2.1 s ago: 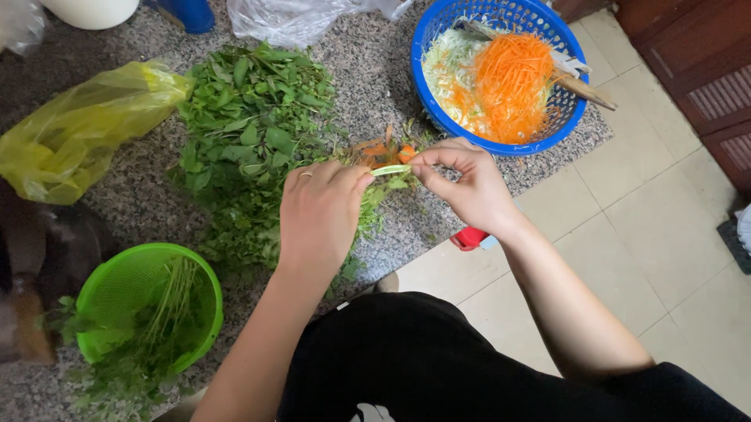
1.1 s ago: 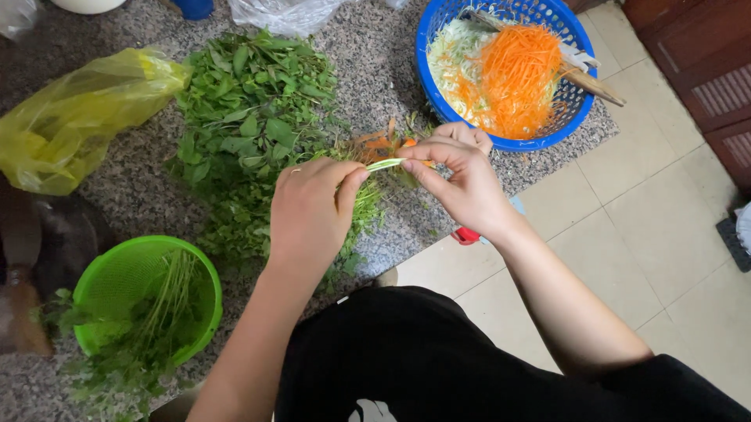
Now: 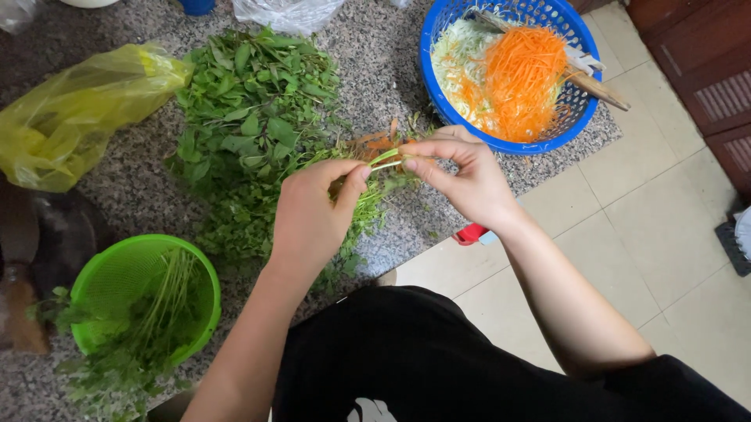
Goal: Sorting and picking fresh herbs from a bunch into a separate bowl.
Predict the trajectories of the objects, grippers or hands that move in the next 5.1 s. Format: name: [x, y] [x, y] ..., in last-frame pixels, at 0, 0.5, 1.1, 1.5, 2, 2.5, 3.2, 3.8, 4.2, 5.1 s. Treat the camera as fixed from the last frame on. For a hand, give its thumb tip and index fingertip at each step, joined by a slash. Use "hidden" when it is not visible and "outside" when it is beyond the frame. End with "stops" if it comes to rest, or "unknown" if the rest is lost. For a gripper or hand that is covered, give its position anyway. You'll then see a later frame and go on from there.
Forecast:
cilantro sprig: [375, 164] [380, 169] [298, 196] [138, 277] [198, 285] hidden hidden hidden hidden hidden
long leafy cilantro sprig: hidden hidden hidden hidden hidden hidden hidden hidden [348, 173] [368, 114]
left hand: [362, 173]/[369, 175] [364, 178]/[371, 180] [287, 203]/[294, 204] [129, 294]/[122, 299] [210, 288]/[191, 283] [229, 269]/[189, 261] [354, 243]/[331, 191] [322, 241]/[321, 189] [397, 234]/[397, 192] [431, 222]/[444, 212]
right hand: [410, 165]/[406, 153] [399, 175]/[396, 169] [407, 138]/[405, 137] [427, 153]/[439, 128] [422, 190]/[429, 176] [418, 187]/[405, 184] [406, 162]/[401, 158] [380, 175]/[384, 172] [371, 173]/[377, 167] [482, 105]/[482, 110]

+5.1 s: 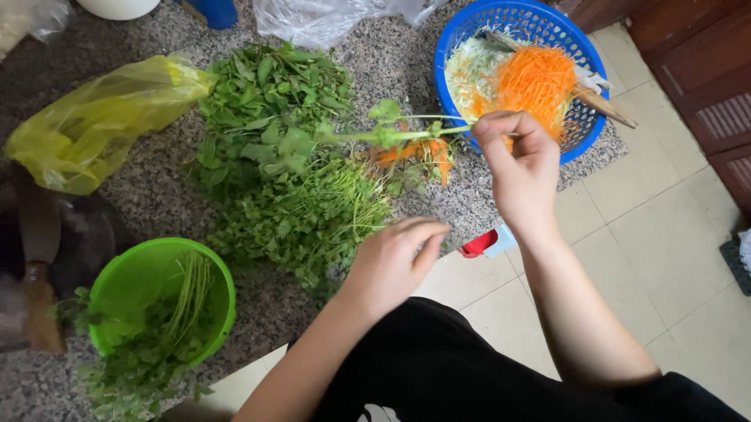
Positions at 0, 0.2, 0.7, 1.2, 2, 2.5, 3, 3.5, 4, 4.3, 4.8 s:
long leafy cilantro sprig: [370, 136] [352, 158] [360, 171] [361, 175] [360, 188] [357, 195] [362, 197] [348, 194] [363, 190] [360, 214] [359, 235]
left hand: [432, 239]/[444, 230] [406, 201]/[414, 187] [342, 175]/[341, 175] [277, 193]/[280, 193] [363, 202]/[363, 194] [356, 194]/[352, 195] [362, 197]/[356, 197] [345, 191]/[347, 191] [374, 192]/[379, 183] [388, 206]/[390, 203] [377, 203]/[388, 216]
right hand: [479, 127]/[479, 132] [462, 139]/[462, 144] [437, 153]/[439, 156] [444, 158]/[445, 157] [412, 180]/[413, 179] [388, 190]/[381, 166] [389, 190]/[388, 187] [406, 163]/[403, 163] [418, 157]/[410, 158] [414, 167]/[409, 163] [398, 195]/[388, 189]

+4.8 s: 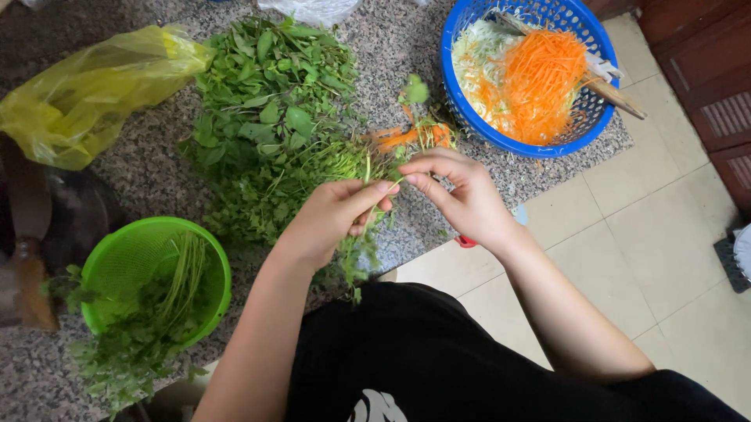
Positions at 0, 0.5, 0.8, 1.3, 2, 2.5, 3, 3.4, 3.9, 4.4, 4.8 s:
long leafy cilantro sprig: [366, 217] [365, 230] [361, 239] [369, 231] [343, 241] [333, 243] [334, 238] [345, 236] [277, 239] [114, 348] hidden
left hand: [387, 185]/[396, 199] [390, 188]/[405, 200] [388, 178]/[406, 195] [367, 161]/[390, 164] [349, 165]/[364, 170] [322, 166]/[365, 180] [303, 158]/[376, 181] [307, 161]/[397, 204] [228, 158]/[329, 185] [151, 226]/[147, 262] [221, 224]/[200, 224]
right hand: [409, 178]/[400, 172] [403, 184]/[398, 183] [417, 154]/[409, 158] [391, 184]/[392, 194] [413, 164]/[409, 165] [437, 141]/[452, 125] [420, 152]/[430, 152] [364, 183]/[354, 180] [395, 148]/[391, 135] [396, 192]/[398, 197] [402, 195]/[398, 194]

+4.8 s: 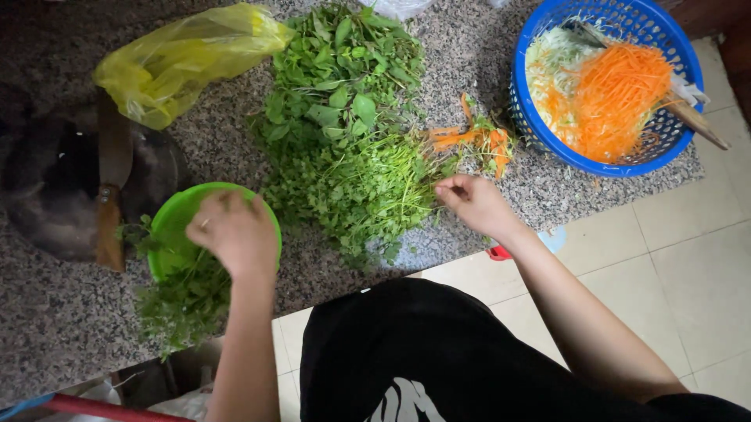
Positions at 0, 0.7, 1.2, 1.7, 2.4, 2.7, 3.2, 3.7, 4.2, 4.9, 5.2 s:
thin cilantro sprig: hidden [336, 140] [374, 161] [199, 218] [226, 222] hidden hidden hidden hidden hidden hidden
left hand: [259, 197]/[239, 194] [321, 134]/[324, 131] [361, 138]/[374, 132] [194, 185]/[204, 178] [225, 225]/[222, 225] [221, 223]/[219, 219] [232, 229]/[230, 220] [240, 227]/[235, 217] [273, 210]/[256, 188] [397, 209]/[407, 204] [382, 205]/[393, 192]
right hand: [441, 196]/[436, 194] [443, 194]/[438, 193] [419, 186]/[407, 184] [471, 176]/[459, 172] [440, 196]/[434, 192] [368, 202]/[364, 195] [255, 204]/[254, 191] [286, 194]/[287, 190] [497, 167]/[501, 172] [440, 206]/[441, 201] [438, 207]/[440, 203]

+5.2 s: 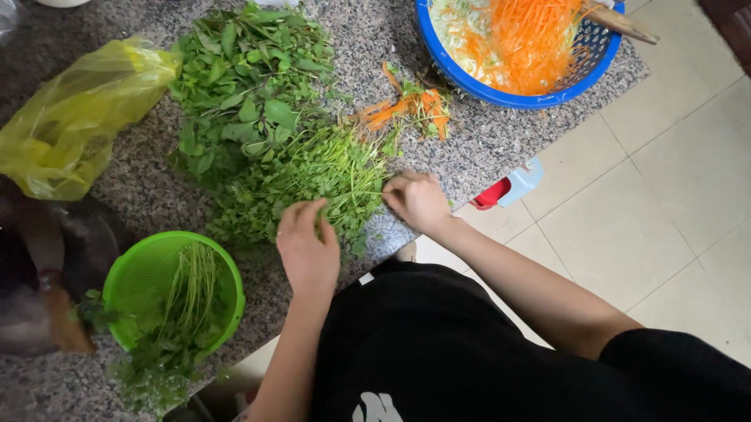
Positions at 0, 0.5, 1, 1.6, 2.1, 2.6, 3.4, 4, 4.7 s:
small bunch of cilantro stems: hidden [338, 224] [272, 231] [326, 235] [329, 237] [326, 239] [329, 219] [349, 184] [327, 186]
left hand: [321, 219]/[328, 203] [328, 210]/[334, 203] [264, 211]/[277, 223] [329, 211]/[339, 204] [331, 214]/[344, 205] [332, 214]/[346, 208] [317, 193]/[331, 185] [332, 168]/[338, 159] [303, 173]/[311, 166]
right hand: [386, 199]/[387, 195] [385, 175]/[379, 175] [351, 200]/[353, 200] [346, 204]/[353, 202] [362, 190]/[358, 181] [369, 177]/[365, 174] [417, 152]/[417, 140] [385, 192]/[380, 178] [434, 141]/[429, 146]

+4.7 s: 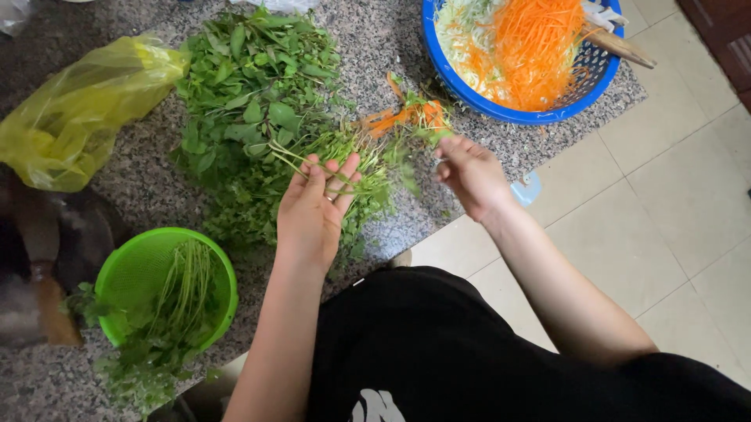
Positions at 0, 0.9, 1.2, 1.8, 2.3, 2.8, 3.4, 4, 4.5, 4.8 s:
small bunch of cilantro stems: [334, 178] [344, 176] [344, 177] [345, 176] [343, 179] [346, 182] [211, 259] [181, 263] hidden hidden
left hand: [311, 163]/[319, 157] [321, 164]/[325, 156] [314, 169]/[318, 160] [318, 168]/[324, 162] [329, 168]/[331, 166] [335, 172]/[341, 172] [213, 219]/[214, 207] [182, 272]/[176, 272] [225, 242]/[218, 228] [355, 226]/[361, 221]
right hand: [443, 138]/[438, 143] [380, 193]/[379, 171] [389, 182]/[388, 166] [370, 192]/[363, 184] [365, 186]/[365, 173] [372, 183]/[368, 181] [450, 120]/[458, 110] [397, 165]/[399, 166] [398, 160]/[402, 163] [444, 140]/[454, 132]

